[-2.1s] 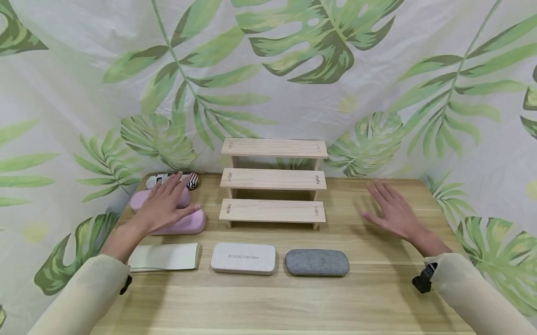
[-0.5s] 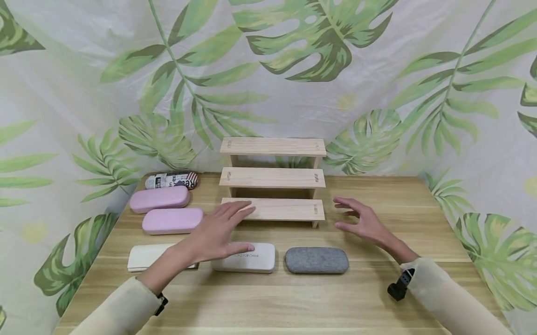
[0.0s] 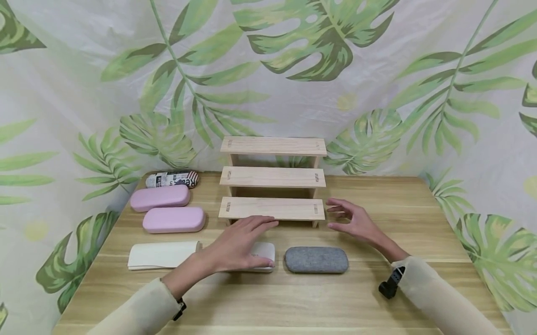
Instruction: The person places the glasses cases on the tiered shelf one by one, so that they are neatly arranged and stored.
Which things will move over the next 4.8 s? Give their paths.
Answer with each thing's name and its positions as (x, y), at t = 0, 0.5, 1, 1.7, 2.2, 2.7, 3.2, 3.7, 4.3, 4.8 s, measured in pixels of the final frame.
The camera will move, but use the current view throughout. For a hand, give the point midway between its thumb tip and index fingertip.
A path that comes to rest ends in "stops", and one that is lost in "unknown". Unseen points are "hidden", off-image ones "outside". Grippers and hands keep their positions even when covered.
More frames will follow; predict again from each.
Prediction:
gray fabric glasses case: (316, 260) (316, 260) (316, 260) (316, 260) (316, 260) (316, 259) (316, 262) (311, 257) (301, 239) (294, 219)
left hand: (267, 240) (285, 248) (295, 254) (300, 256) (302, 259) (302, 258) (300, 259) (294, 254) (282, 236) (274, 219)

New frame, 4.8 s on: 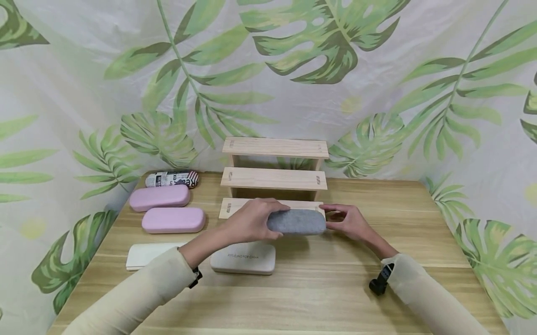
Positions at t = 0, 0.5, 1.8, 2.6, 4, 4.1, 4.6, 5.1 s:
gray fabric glasses case: (296, 221) (291, 204) (292, 165) (294, 151) (300, 147) (300, 147) (303, 146) (305, 145)
left hand: (276, 221) (271, 204) (273, 166) (276, 152) (284, 147) (284, 147) (287, 145) (289, 144)

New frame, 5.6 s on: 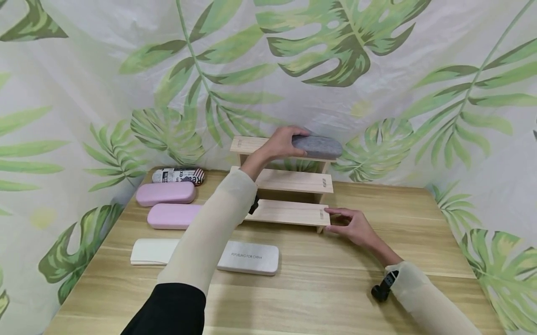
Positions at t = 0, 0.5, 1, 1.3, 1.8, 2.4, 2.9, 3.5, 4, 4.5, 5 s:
left hand: (298, 145) (293, 141) (282, 138) (276, 140) (269, 148) (261, 169) (252, 190) (246, 212) (245, 230) (241, 241) (239, 249)

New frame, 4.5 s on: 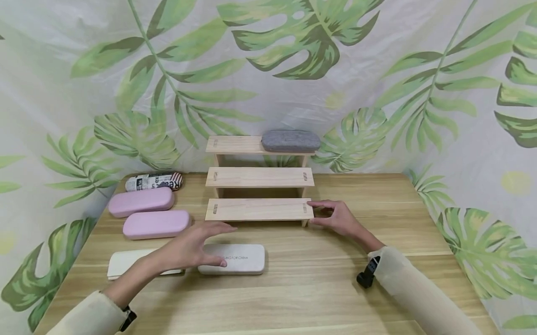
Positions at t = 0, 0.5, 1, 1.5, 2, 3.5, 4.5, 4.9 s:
white glasses case with lettering: (232, 259) (232, 259) (232, 259) (232, 259) (232, 258) (227, 255) (222, 232) (218, 220)
left hand: (223, 245) (222, 252) (225, 259) (225, 259) (225, 258) (219, 254) (209, 231) (205, 219)

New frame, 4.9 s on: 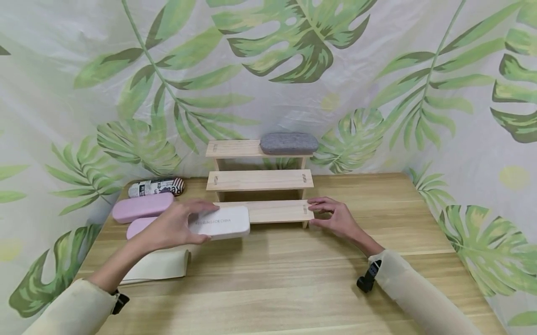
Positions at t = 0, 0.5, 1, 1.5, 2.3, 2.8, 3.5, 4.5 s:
white glasses case with lettering: (218, 222) (216, 208) (213, 191) (212, 174) (215, 154) (216, 149) (220, 146) (227, 143)
left hand: (205, 222) (202, 207) (200, 191) (199, 174) (202, 154) (204, 150) (210, 147) (217, 143)

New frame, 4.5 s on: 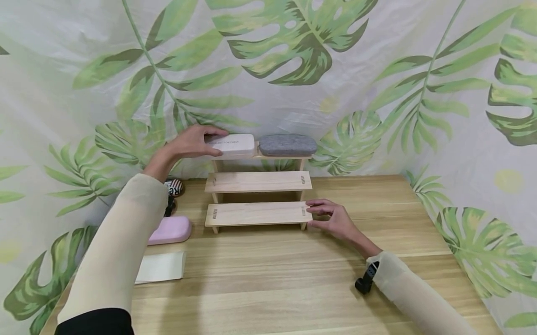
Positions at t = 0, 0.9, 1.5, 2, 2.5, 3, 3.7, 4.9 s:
left hand: (216, 144) (217, 144) (212, 137) (205, 142) (197, 159) (186, 175) (167, 203) (159, 253)

